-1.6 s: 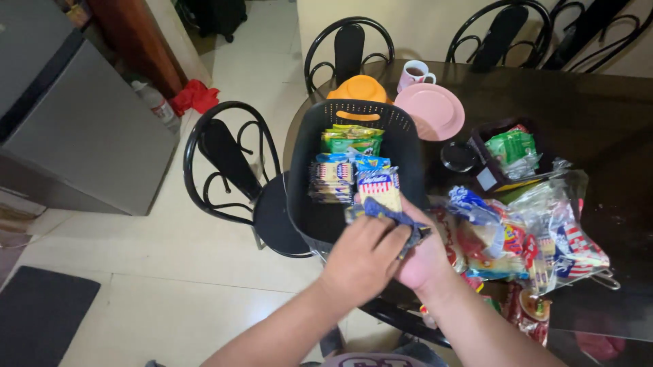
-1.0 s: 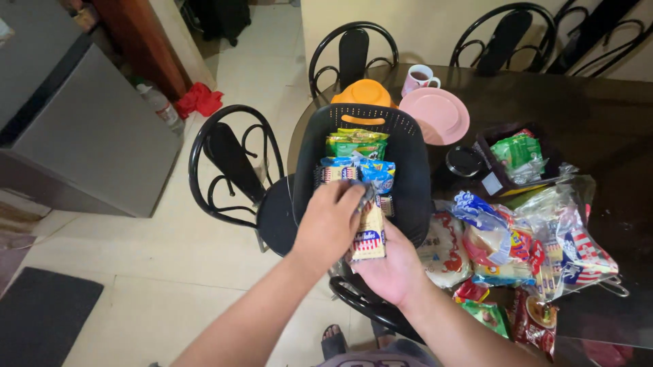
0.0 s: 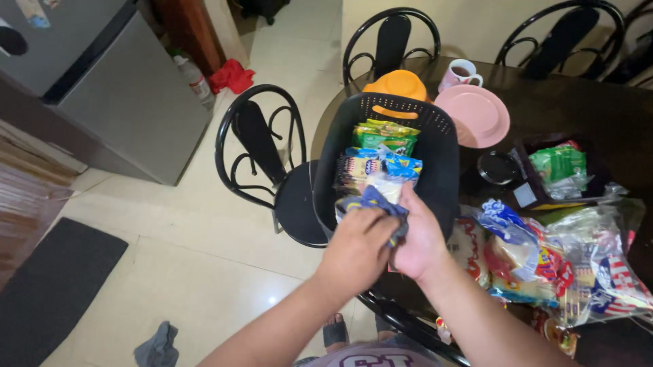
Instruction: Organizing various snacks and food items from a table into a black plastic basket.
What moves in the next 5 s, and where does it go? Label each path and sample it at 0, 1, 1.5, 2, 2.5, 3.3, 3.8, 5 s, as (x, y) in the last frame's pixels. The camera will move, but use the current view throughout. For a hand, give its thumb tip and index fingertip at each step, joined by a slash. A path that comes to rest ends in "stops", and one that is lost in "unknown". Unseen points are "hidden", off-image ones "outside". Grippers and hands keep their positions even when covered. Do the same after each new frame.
blue patterned cloth: (377, 209) (293, 224) (332, 221) (383, 213) (353, 188) (351, 205) (355, 205) (517, 192)
SkyFlakes cracker packet: (386, 196) (296, 204) (337, 201) (388, 197) (401, 189) (384, 203) (399, 204) hidden
left hand: (389, 246)/(399, 222) (317, 254)/(312, 231) (346, 251)/(344, 226) (380, 241)/(389, 218) (351, 200)/(353, 184) (343, 207)/(342, 214) (346, 207)/(347, 213) (500, 174)/(503, 173)
right hand: (408, 183)/(372, 181) (310, 185)/(276, 204) (354, 189)/(322, 197) (409, 184)/(380, 180) (395, 198)/(407, 167) (392, 200)/(390, 194) (385, 238)/(402, 231) outside

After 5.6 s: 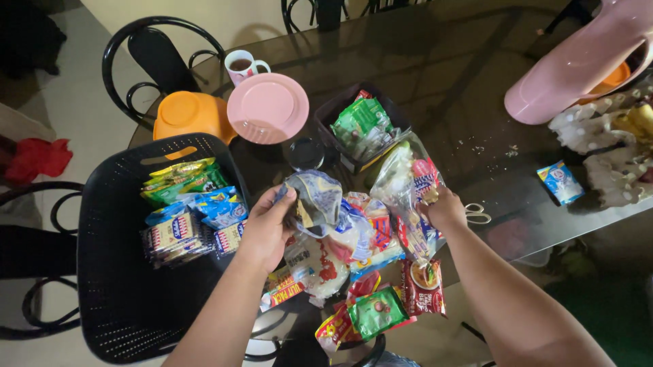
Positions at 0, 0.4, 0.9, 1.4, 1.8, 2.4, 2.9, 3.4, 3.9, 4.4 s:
blue patterned cloth: (314, 202) (302, 207) (265, 207) (190, 237) (122, 253) (125, 282) (147, 276) (101, 306) (139, 280) (157, 283)
SkyFlakes cracker packet: (425, 186) (427, 195) (402, 138) (228, 199) (184, 262) (159, 236) (177, 223) (196, 249) (177, 252) (193, 248)
left hand: (291, 192)/(298, 191) (278, 198)/(285, 195) (231, 198)/(241, 191) (226, 291)/(213, 247) (154, 311)/(138, 264) (155, 336)/(140, 294) (170, 320)/(161, 286) (94, 325)/(89, 295) (177, 326)/(164, 286) (187, 326)/(177, 289)
right hand: (417, 206)/(434, 194) (426, 204)/(432, 199) (417, 135)/(418, 128) (246, 210)/(225, 209) (202, 224)/(153, 243) (184, 233)/(143, 252) (201, 213)/(158, 231) (190, 227)/(174, 229) (181, 230)/(146, 244) (203, 229)/(171, 242)

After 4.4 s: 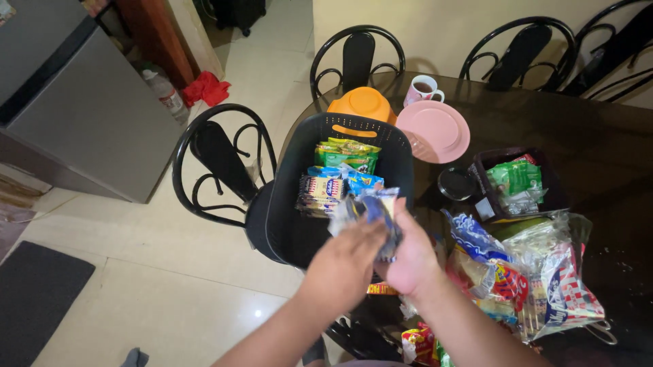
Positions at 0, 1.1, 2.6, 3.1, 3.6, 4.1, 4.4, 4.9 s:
blue patterned cloth: (365, 216) (292, 196) (306, 207) (421, 192) (500, 219) (506, 242) (494, 246) (486, 245)
SkyFlakes cracker packet: (385, 207) (384, 181) (369, 215) stops
SkyFlakes cracker packet: hidden hidden hidden hidden hidden (565, 278) (560, 269) (555, 289)
clear SkyFlakes plastic bag: (553, 275) (553, 275) (553, 275) (553, 275) (553, 275) (543, 274) (537, 272) (547, 272)
left hand: (367, 258)/(380, 228) (288, 206)/(293, 190) (293, 209)/(298, 204) (408, 178)/(416, 175) (489, 199)/(497, 201) (495, 220)/(502, 224) (485, 226)/(492, 228) (474, 223)/(481, 226)
right hand: (401, 198)/(370, 194) (396, 163)/(377, 164) (350, 190)/(358, 178) (493, 184)/(485, 175) (639, 267)/(634, 258) (552, 295)/(572, 291) (549, 285)/(574, 280) (562, 282)/(574, 281)

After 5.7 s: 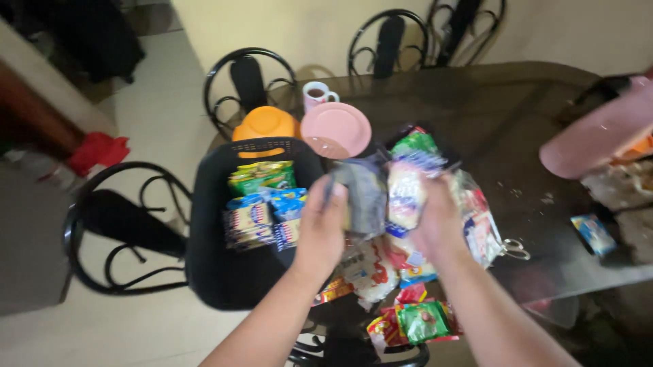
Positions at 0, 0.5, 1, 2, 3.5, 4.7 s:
blue patterned cloth: (357, 196) (298, 190) (275, 197) (243, 256) (253, 232) (228, 267)
SkyFlakes cracker packet: (407, 194) (309, 232) (286, 237) (265, 217) (250, 213) (282, 230)
left hand: (341, 190)/(348, 177) (295, 228)/(289, 187) (271, 231)/(262, 192) (236, 262)/(235, 244) (249, 266)/(247, 236) (211, 268)/(216, 269)
right hand: (423, 176)/(398, 167) (320, 190)/(287, 183) (296, 201)/(264, 196) (276, 194)/(262, 192) (274, 223)/(255, 223) (294, 236)/(286, 215)

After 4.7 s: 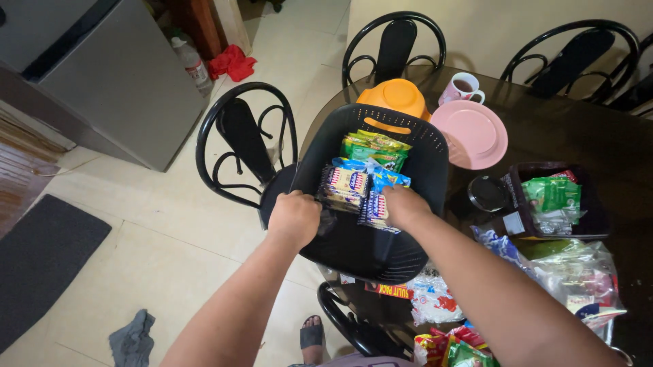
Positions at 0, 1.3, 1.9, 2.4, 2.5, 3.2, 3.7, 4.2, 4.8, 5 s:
blue patterned cloth: (323, 220) (491, 207) (574, 288) (547, 286) (546, 286) (564, 258) (529, 234) (417, 214) (361, 219) (358, 218)
SkyFlakes cracker packet: hidden hidden (575, 316) (572, 310) (567, 305) (652, 285) (479, 208) (421, 199) (402, 213) (383, 227)
clear SkyFlakes plastic bag: (573, 285) (573, 285) (575, 301) (564, 298) (565, 297) (585, 297) stops
left hand: (310, 214)/(312, 216) (477, 192)/(474, 183) (571, 284)/(565, 271) (546, 279)/(536, 269) (544, 279)/(535, 270) (558, 250)/(559, 247) (500, 260)/(526, 236) (426, 251)/(439, 215) (342, 224)/(346, 203) (357, 232)/(363, 201)
right hand: (388, 220)/(388, 197) (594, 220)/(614, 202) (602, 330)/(599, 325) (565, 316)/(609, 313) (564, 318)/(601, 314) outside (517, 231)/(499, 220) (439, 218)/(409, 207) (417, 202)/(393, 193) (401, 212)/(388, 205)

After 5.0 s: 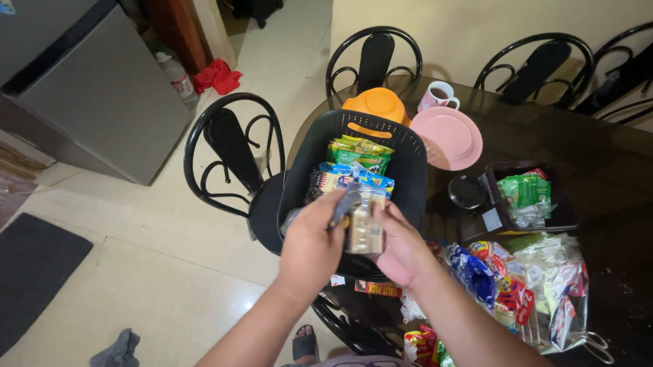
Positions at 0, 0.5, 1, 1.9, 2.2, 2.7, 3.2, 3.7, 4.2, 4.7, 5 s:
blue patterned cloth: (339, 207) (362, 216) (358, 212) (313, 210) (314, 211) (316, 206) (398, 194) (513, 233) (501, 254) (506, 261) (505, 264)
SkyFlakes cracker packet: (365, 222) (369, 201) (371, 224) (366, 204) (361, 209) (370, 212) stops
clear SkyFlakes plastic bag: (551, 287) (551, 287) (551, 287) (551, 287) (551, 287) (551, 287) (551, 287) (551, 287) (547, 294) (548, 310) (551, 321)
left hand: (339, 221)/(343, 191) (367, 253)/(380, 224) (363, 241)/(370, 216) (302, 213)/(308, 208) (302, 213)/(306, 210) (306, 212)/(312, 202) (393, 182)/(394, 175) (506, 227)/(508, 224) (494, 245)/(494, 242) (500, 251)/(498, 246) (497, 254)/(495, 251)
right hand: (380, 205)/(368, 199) (388, 205)/(359, 206) (374, 217)/(348, 214) (368, 214)/(372, 183) (373, 220)/(367, 194) (371, 197)/(376, 175) (502, 214)/(506, 198) (623, 289)/(621, 278) (565, 302)/(564, 294) (539, 315)/(540, 301) (533, 327)/(542, 310)

